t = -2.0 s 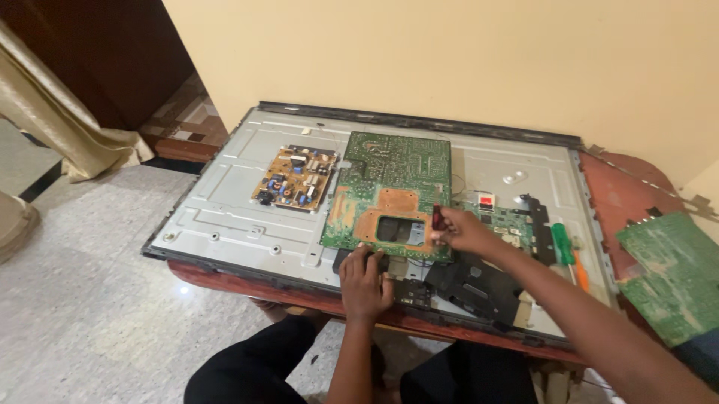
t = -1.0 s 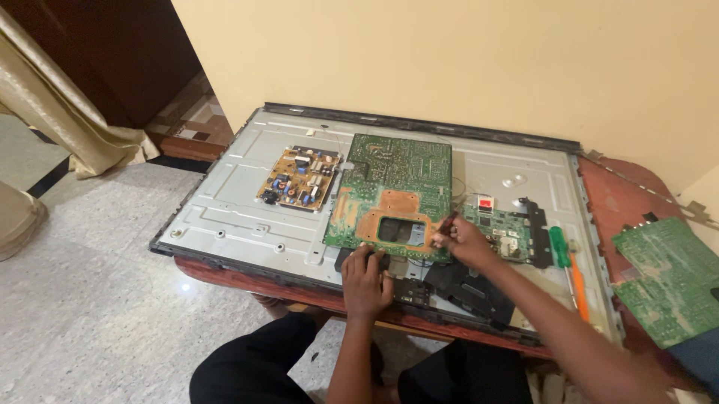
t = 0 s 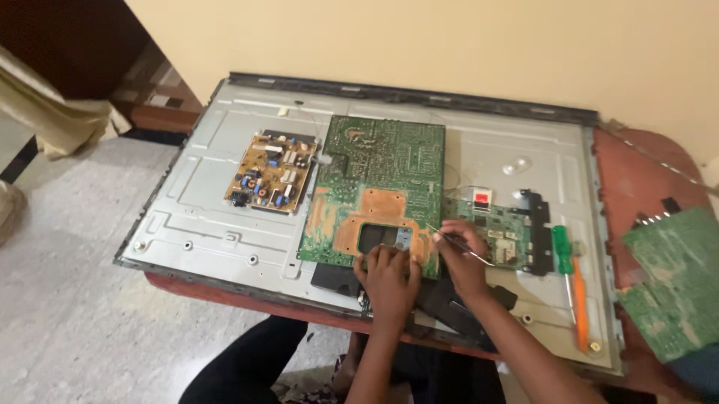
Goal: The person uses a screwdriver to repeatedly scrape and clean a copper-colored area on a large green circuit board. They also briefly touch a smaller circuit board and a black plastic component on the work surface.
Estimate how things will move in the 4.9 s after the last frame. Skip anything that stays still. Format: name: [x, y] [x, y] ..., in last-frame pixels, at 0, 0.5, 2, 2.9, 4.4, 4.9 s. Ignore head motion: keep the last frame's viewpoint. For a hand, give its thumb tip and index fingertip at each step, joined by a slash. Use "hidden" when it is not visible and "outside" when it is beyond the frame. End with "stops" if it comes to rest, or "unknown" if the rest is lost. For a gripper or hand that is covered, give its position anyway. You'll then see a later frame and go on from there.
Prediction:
small red-handled screwdriver: [455, 241] [430, 248] [416, 245] [419, 244] [397, 193] [399, 199]
right hand: [437, 239]/[443, 233] [419, 249]/[421, 229] [413, 256]/[407, 240] [411, 254]/[408, 243] [395, 210]/[401, 197] [399, 217]/[403, 205]

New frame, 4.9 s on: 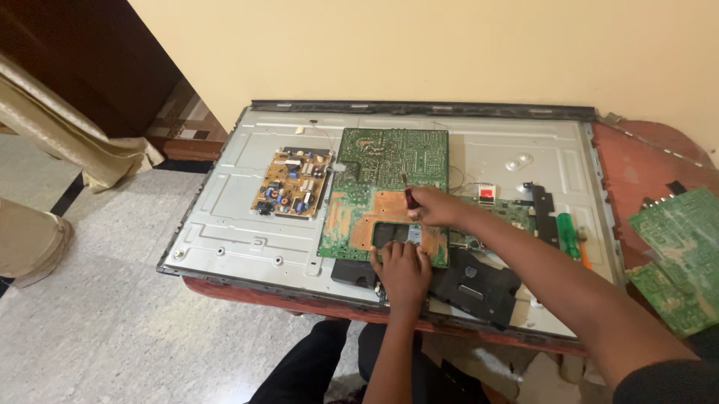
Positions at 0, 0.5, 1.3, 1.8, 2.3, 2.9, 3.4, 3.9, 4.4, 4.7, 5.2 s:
small red-handled screwdriver: [410, 199] [408, 195] [420, 190] [378, 176] [393, 179] [407, 192] [418, 205] [424, 209] [408, 209] stops
left hand: [419, 249]/[412, 250] [420, 251]/[413, 252] [420, 246]/[414, 249] [419, 247]/[413, 249] [420, 248]/[413, 251] [421, 246]/[414, 249] [422, 245]/[414, 247] [434, 254]/[422, 263] [441, 257]/[432, 266] stops
right hand: [411, 215]/[414, 205] [409, 214]/[413, 201] [415, 201]/[415, 197] [384, 191]/[382, 185] [396, 196]/[398, 191] [408, 209]/[410, 201] [415, 217]/[413, 211] [413, 207]/[411, 200] [393, 211]/[393, 207] stops

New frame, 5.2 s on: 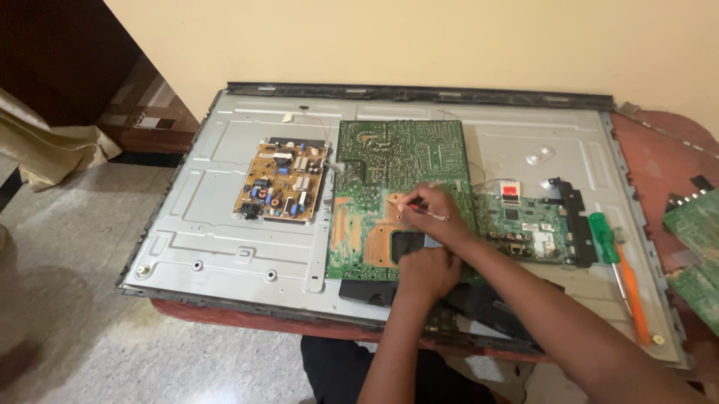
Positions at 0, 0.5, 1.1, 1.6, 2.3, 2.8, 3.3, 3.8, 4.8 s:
small red-handled screwdriver: [419, 209] [415, 210] [420, 204] [402, 188] [337, 193] [306, 155] [321, 170] [330, 176] [311, 186]
left hand: [458, 255]/[444, 266] [456, 254]/[443, 264] [456, 256]/[443, 265] [458, 251]/[445, 261] [457, 252]/[444, 260] [464, 255]/[453, 231] [461, 254]/[452, 250] [465, 252]/[450, 262] [465, 255]/[462, 238]
right hand: [402, 212]/[405, 210] [401, 213]/[405, 209] [402, 203]/[404, 200] [394, 191]/[397, 187] [369, 191]/[371, 185] [312, 189]/[301, 179] [326, 190]/[319, 187] [331, 185]/[328, 178] [320, 203]/[313, 203]

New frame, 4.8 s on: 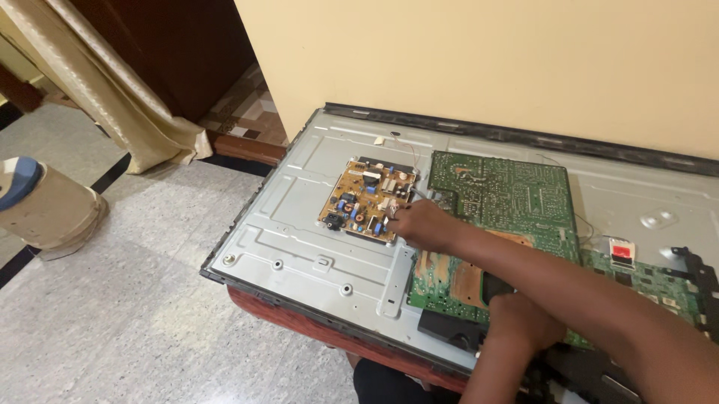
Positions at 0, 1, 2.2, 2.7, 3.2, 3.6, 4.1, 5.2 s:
small red-handled screwdriver: [400, 211] [407, 216] [398, 200] [394, 195] [397, 207] [399, 218] hidden hidden
left hand: [559, 318]/[553, 299] [579, 322]/[561, 279] [566, 314]/[548, 319] [565, 312]/[548, 319] [564, 310]/[552, 313] [568, 311]/[554, 314] [566, 310]/[553, 307] [576, 317]/[562, 306]
right hand: [405, 229]/[399, 228] [402, 231]/[403, 229] [404, 220]/[401, 216] [413, 222]/[412, 221] [407, 221]/[406, 221] [399, 224]/[400, 225] [416, 237]/[410, 230] [394, 221]/[398, 221]

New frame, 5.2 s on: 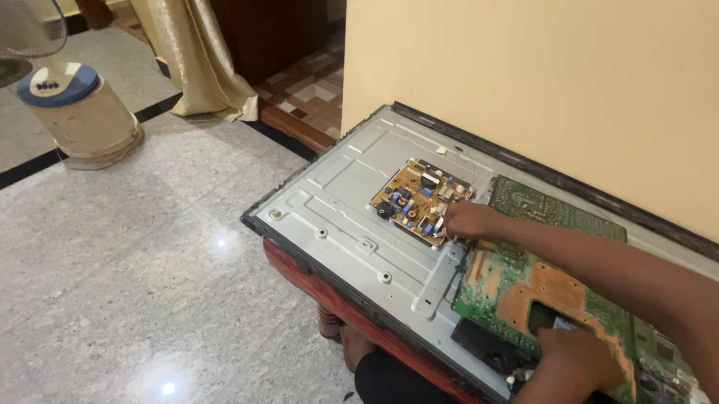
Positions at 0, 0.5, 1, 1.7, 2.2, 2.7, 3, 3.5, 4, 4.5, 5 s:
left hand: [616, 378]/[598, 364] [609, 378]/[591, 370] [612, 375]/[598, 368] [613, 375]/[596, 371] [616, 375]/[594, 369] [504, 252]/[503, 246] [439, 235]/[434, 231] [433, 238]/[427, 228] [433, 237]/[424, 229] [402, 251]/[426, 238] [408, 252]/[428, 242]
right hand: [451, 234]/[453, 236] [456, 240]/[449, 240] [466, 239]/[453, 238] [465, 236]/[458, 234] [454, 240]/[440, 238] [546, 248]/[536, 228] [557, 305]/[545, 276] [552, 303]/[540, 276] [553, 306]/[541, 279] [548, 303]/[541, 278] [546, 302]/[539, 277]

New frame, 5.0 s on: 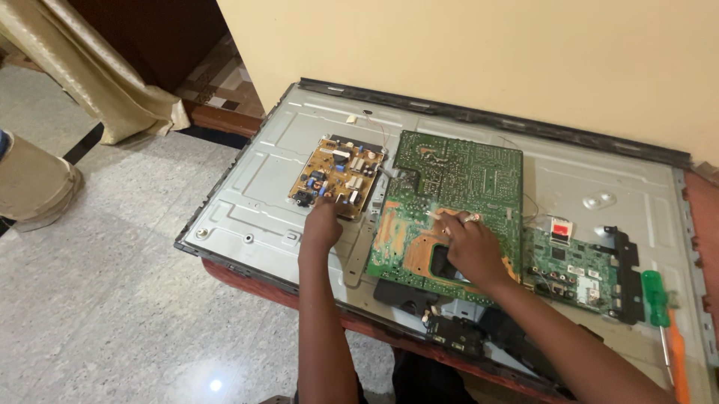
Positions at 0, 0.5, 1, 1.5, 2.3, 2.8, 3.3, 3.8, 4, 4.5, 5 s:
small red-handled screwdriver: [454, 217] [457, 215] [461, 211] [457, 214] [498, 212] [492, 217] [509, 211] [462, 210] [463, 207] [496, 215] [450, 237]
left hand: [332, 222]/[348, 208] [330, 222]/[346, 210] [334, 224]/[345, 220] [336, 231]/[350, 215] [467, 322]/[459, 279] [411, 314]/[398, 279] [448, 285]/[443, 261] [448, 284]/[443, 260] [445, 279]/[440, 258] [448, 302]/[444, 278] [429, 280]/[420, 257]
right hand: [453, 236]/[442, 215] [456, 235]/[444, 215] [457, 233]/[445, 214] [455, 234]/[445, 215] [499, 206]/[501, 205] [486, 209]/[507, 199] [503, 207]/[513, 203] [459, 220]/[464, 209] [459, 217]/[464, 212] [472, 228]/[477, 221] [449, 227]/[452, 212]

